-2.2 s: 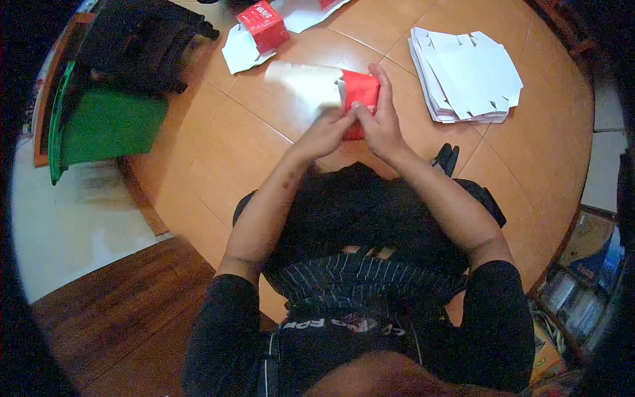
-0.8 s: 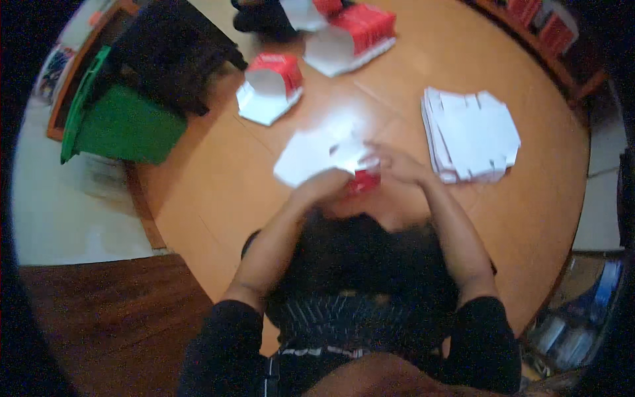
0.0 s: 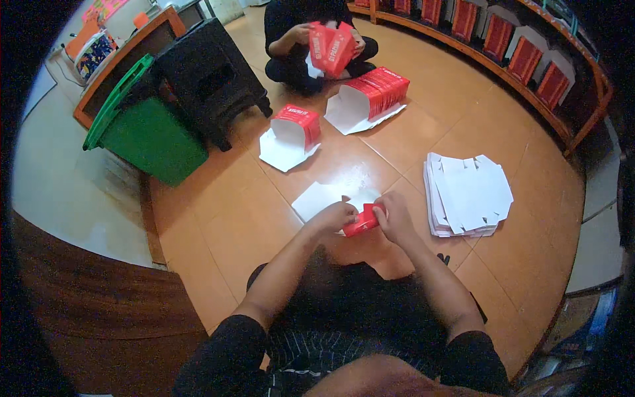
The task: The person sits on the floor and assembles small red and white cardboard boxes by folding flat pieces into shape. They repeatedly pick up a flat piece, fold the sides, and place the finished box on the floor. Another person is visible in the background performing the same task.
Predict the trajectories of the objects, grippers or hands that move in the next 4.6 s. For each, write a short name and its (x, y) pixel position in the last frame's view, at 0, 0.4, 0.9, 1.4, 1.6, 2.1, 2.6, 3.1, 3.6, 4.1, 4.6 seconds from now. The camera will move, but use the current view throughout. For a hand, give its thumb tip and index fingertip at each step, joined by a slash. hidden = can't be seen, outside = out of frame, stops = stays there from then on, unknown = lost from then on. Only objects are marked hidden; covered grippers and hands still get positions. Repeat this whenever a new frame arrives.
red and white cardboard box: (344, 207) (342, 206) (367, 192) (366, 202) (368, 199) (372, 192) (373, 194) (371, 171) (373, 206) (354, 189) (316, 182)
left hand: (356, 222)/(353, 224) (353, 216)/(354, 215) (350, 186)/(348, 168) (358, 200)/(352, 196) (357, 200)/(352, 195) (358, 196)/(355, 190) (365, 205)/(363, 203) (348, 187)/(336, 173) (340, 177)/(347, 178) (330, 177)/(326, 181) (320, 175)/(310, 160)
right hand: (376, 209)/(377, 204) (365, 218)/(369, 212) (383, 198)/(383, 200) (381, 208)/(383, 209) (381, 208)/(384, 209) (379, 204)/(382, 204) (378, 211)/(380, 210) (368, 211)/(368, 198) (414, 186)/(403, 178) (387, 201)/(388, 195) (429, 189)/(441, 178)

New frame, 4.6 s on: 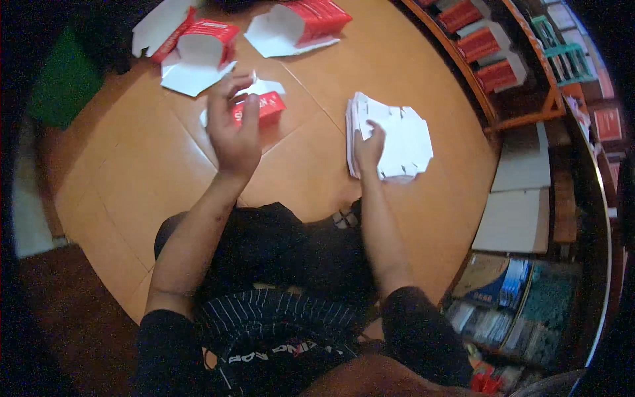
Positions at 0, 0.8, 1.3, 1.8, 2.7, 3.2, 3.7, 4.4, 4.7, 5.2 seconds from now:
red and white cardboard box: (252, 106) (277, 109) (241, 102) (276, 82) stops
red and white cardboard box: (399, 139) (399, 139) (399, 139) (409, 144) (295, 159) (325, 157) (328, 158) (340, 159) (338, 157) (325, 146)
left hand: (254, 97)/(244, 77) (219, 208)/(239, 184) (263, 167)/(255, 161) (262, 170)/(258, 158) (259, 107)/(258, 105) (266, 128)/(270, 125) (288, 139)/(279, 133) (296, 150)/(289, 132) (290, 156)/(274, 154) (283, 144)/(274, 156)
right hand: (357, 130)/(372, 121) (368, 158)/(381, 155) (367, 159)/(376, 149) (374, 177)/(373, 163) (305, 154)/(300, 153) (316, 145)/(316, 142) (312, 154)/(311, 155) (317, 155)/(316, 151) (313, 159)/(314, 153) (331, 136)/(332, 127)

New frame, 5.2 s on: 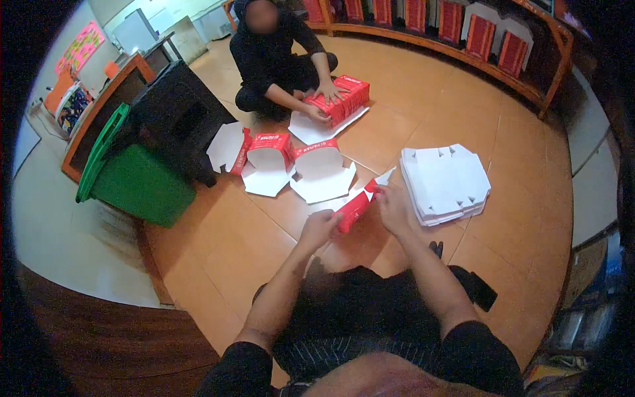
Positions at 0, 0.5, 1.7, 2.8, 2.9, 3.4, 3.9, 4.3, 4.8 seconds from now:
red and white cardboard box: (353, 206) (348, 212) (344, 204) (348, 226) (348, 229) (343, 223) (327, 212) (329, 215) (325, 225)
left hand: (341, 215)/(338, 227) (340, 223)/(337, 232) (342, 212)/(342, 219) (342, 265)/(352, 235) (343, 267)/(351, 239) (348, 253)/(352, 249) (330, 225)/(325, 227) (333, 222)/(328, 228) (338, 229)/(334, 230)
right hand: (381, 196)/(381, 189) (362, 208)/(362, 206) (356, 209)/(355, 203) (381, 213)/(379, 204) (382, 218)/(377, 217) (375, 220)/(372, 215) (369, 199)/(365, 202) (367, 200)/(367, 200) (352, 222)/(352, 217)

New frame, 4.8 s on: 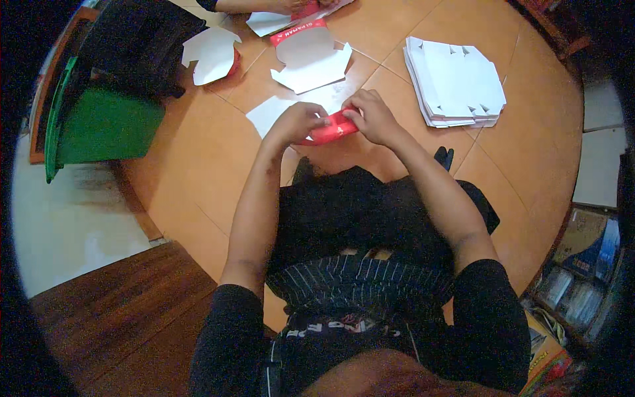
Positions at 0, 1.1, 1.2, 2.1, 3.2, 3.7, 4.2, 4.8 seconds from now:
red and white cardboard box: (313, 119) (337, 96) (338, 98) (345, 101) (347, 109) (347, 117) (342, 100) (319, 89)
left hand: (328, 123)/(324, 124) (300, 78)/(305, 83) (304, 80)/(306, 83) (346, 114)/(342, 110) (301, 81)/(305, 75) (313, 91)/(313, 79) (301, 86)/(299, 78) (274, 83)/(281, 80)
right hand: (346, 115)/(347, 109) (371, 85)/(371, 87) (371, 85)/(372, 86) (364, 105)/(366, 102) (392, 77)/(377, 75) (386, 88)/(372, 70) (376, 84)/(376, 80) (364, 87)/(365, 72)

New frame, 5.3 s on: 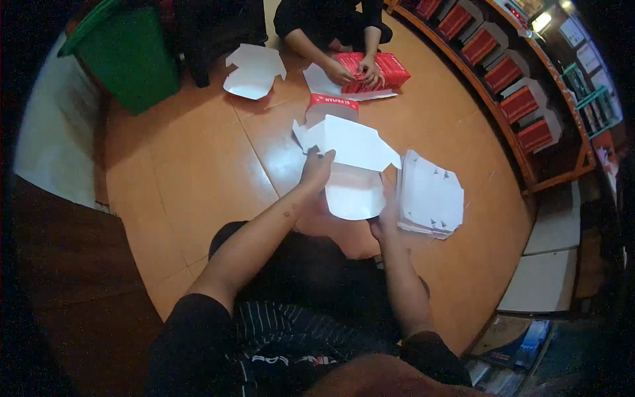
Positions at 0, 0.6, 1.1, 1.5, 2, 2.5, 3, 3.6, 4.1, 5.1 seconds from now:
red and white cardboard box: (352, 167) (283, 137) stops
red and white cardboard box: (434, 195) (434, 195) (434, 195) (434, 195) (434, 195) (434, 195) (434, 195) (434, 195) (435, 194) (359, 182)
left hand: (333, 151)/(319, 146) (382, 217)/(387, 202) (362, 240)/(368, 231) (358, 241)/(363, 232) (358, 241)/(362, 232) (359, 240)/(363, 233) (359, 241)/(364, 234) (359, 243)/(364, 235) (361, 243)/(365, 235) (366, 193)/(366, 180)
right hand: (389, 188)/(376, 179) (377, 194)/(387, 178) (404, 213)/(416, 207) (406, 227)/(410, 209) (408, 227)/(409, 212) (407, 226)/(406, 217) (407, 226)/(406, 214) (407, 226)/(406, 213) (408, 221)/(408, 213) (376, 196)/(377, 188)

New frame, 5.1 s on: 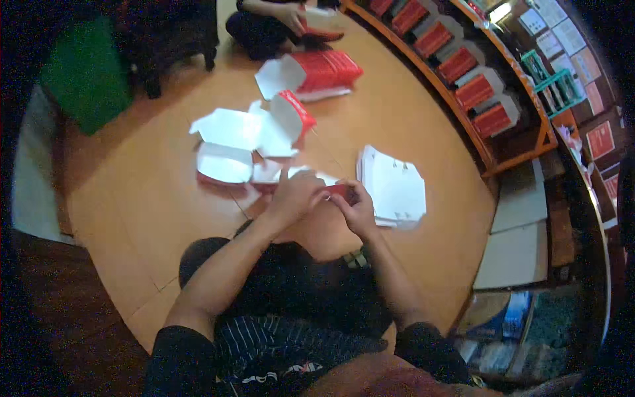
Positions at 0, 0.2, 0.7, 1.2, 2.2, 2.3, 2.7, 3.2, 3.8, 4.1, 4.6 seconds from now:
red and white cardboard box: (314, 185) (284, 189) (295, 200) (305, 189) (302, 180) (302, 184) (300, 187) (304, 174) (291, 187) (283, 194) (279, 186)
left hand: (322, 195)/(321, 182) (308, 175)/(303, 170) (302, 198)/(298, 187) (308, 206)/(308, 198) (303, 184)/(293, 186) (304, 186)/(294, 189) (308, 195)/(300, 198) (307, 179)/(303, 184) (302, 246)/(314, 210) (291, 230)/(289, 223) (296, 197)/(289, 200)
right hand: (333, 196)/(333, 187) (321, 199)/(319, 191) (310, 211)/(310, 208) (313, 209)/(315, 196) (333, 178)/(334, 173) (325, 182)/(327, 175) (319, 190)/(320, 188) (329, 184)/(336, 171) (324, 199)/(322, 190) (321, 188)/(316, 186) (325, 182)/(323, 180)

